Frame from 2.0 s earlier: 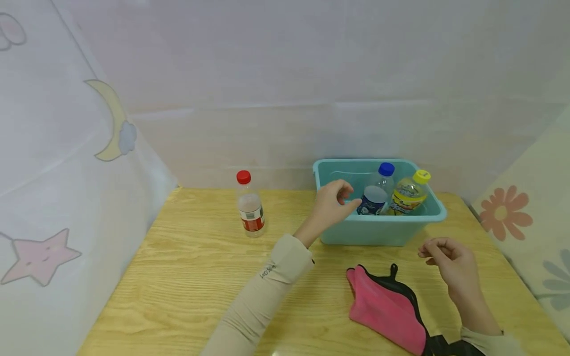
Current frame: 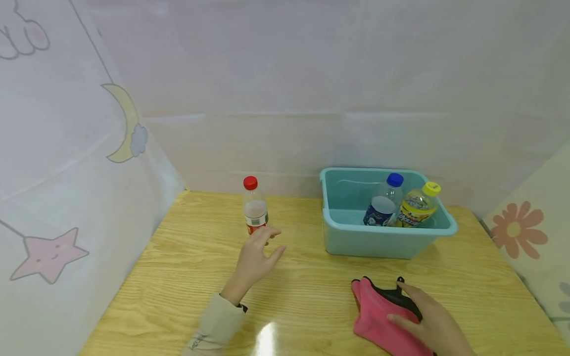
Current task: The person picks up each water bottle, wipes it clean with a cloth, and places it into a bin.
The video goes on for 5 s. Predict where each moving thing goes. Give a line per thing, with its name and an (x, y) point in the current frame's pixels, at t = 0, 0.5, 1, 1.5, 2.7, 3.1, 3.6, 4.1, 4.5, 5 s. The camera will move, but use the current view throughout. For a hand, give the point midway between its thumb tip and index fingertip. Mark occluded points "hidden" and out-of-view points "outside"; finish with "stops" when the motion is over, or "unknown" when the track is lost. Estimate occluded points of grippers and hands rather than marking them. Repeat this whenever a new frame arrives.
red-capped clear water bottle: (256, 211) (256, 211) (256, 211) (256, 211) (262, 216) (271, 224) (283, 236) (299, 251) (309, 257) (317, 267)
pink cloth with black trim: (390, 317) (387, 318) (384, 316) (384, 317) (393, 307) (394, 303) (394, 293) (390, 282) (384, 275) (375, 273)
left hand: (289, 242) (267, 229) (253, 209) (256, 199) (265, 206) (275, 216) (289, 228) (305, 242) (316, 249) (326, 260)
right hand: (399, 303) (384, 314) (381, 313) (380, 315) (395, 295) (399, 291) (404, 287) (403, 279) (394, 274) (383, 267)

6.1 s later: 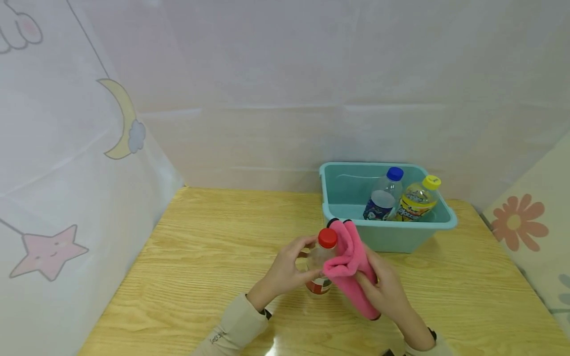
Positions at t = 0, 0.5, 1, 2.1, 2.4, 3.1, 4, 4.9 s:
pink cloth with black trim: (353, 268) (353, 280) (352, 289) (356, 299) (364, 294) (363, 280) (351, 274) (349, 276)
right hand: (359, 256) (355, 267) (351, 277) (355, 278) (363, 273) (367, 261) (350, 258) (351, 259)

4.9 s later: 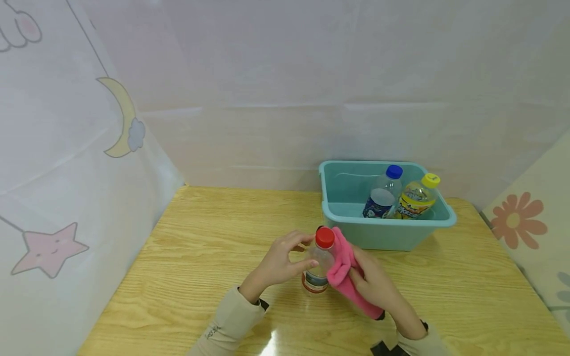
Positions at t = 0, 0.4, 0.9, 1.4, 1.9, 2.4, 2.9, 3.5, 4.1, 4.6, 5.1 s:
pink cloth with black trim: (348, 274) (347, 280) (347, 291) (343, 300) (345, 295) (353, 281) (353, 269) (343, 272) (340, 272) (341, 276) (341, 286)
right hand: (350, 257) (347, 261) (343, 266) (339, 275) (343, 271) (354, 261) (360, 252) (347, 257) (346, 259) stops

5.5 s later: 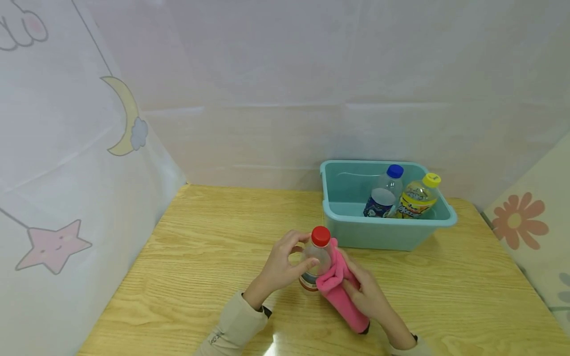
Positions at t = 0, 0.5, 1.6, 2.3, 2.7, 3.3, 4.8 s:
pink cloth with black trim: (340, 289) (341, 295) (352, 281) (350, 270) (348, 270) (346, 277) (345, 295)
right hand: (344, 264) (341, 268) (356, 258) (354, 253) (350, 255) (349, 258) (341, 268)

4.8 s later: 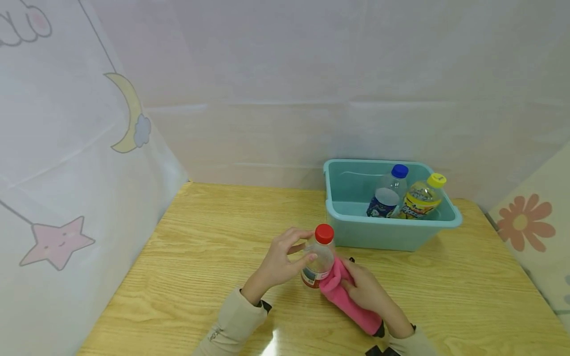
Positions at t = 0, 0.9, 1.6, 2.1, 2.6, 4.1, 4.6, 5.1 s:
pink cloth with black trim: (347, 296) (349, 297) (358, 280) (356, 270) (352, 268) (345, 288) (345, 295) (346, 296)
right hand: (344, 268) (345, 270) (358, 256) (357, 249) (350, 248) (343, 261) (343, 268) (344, 270)

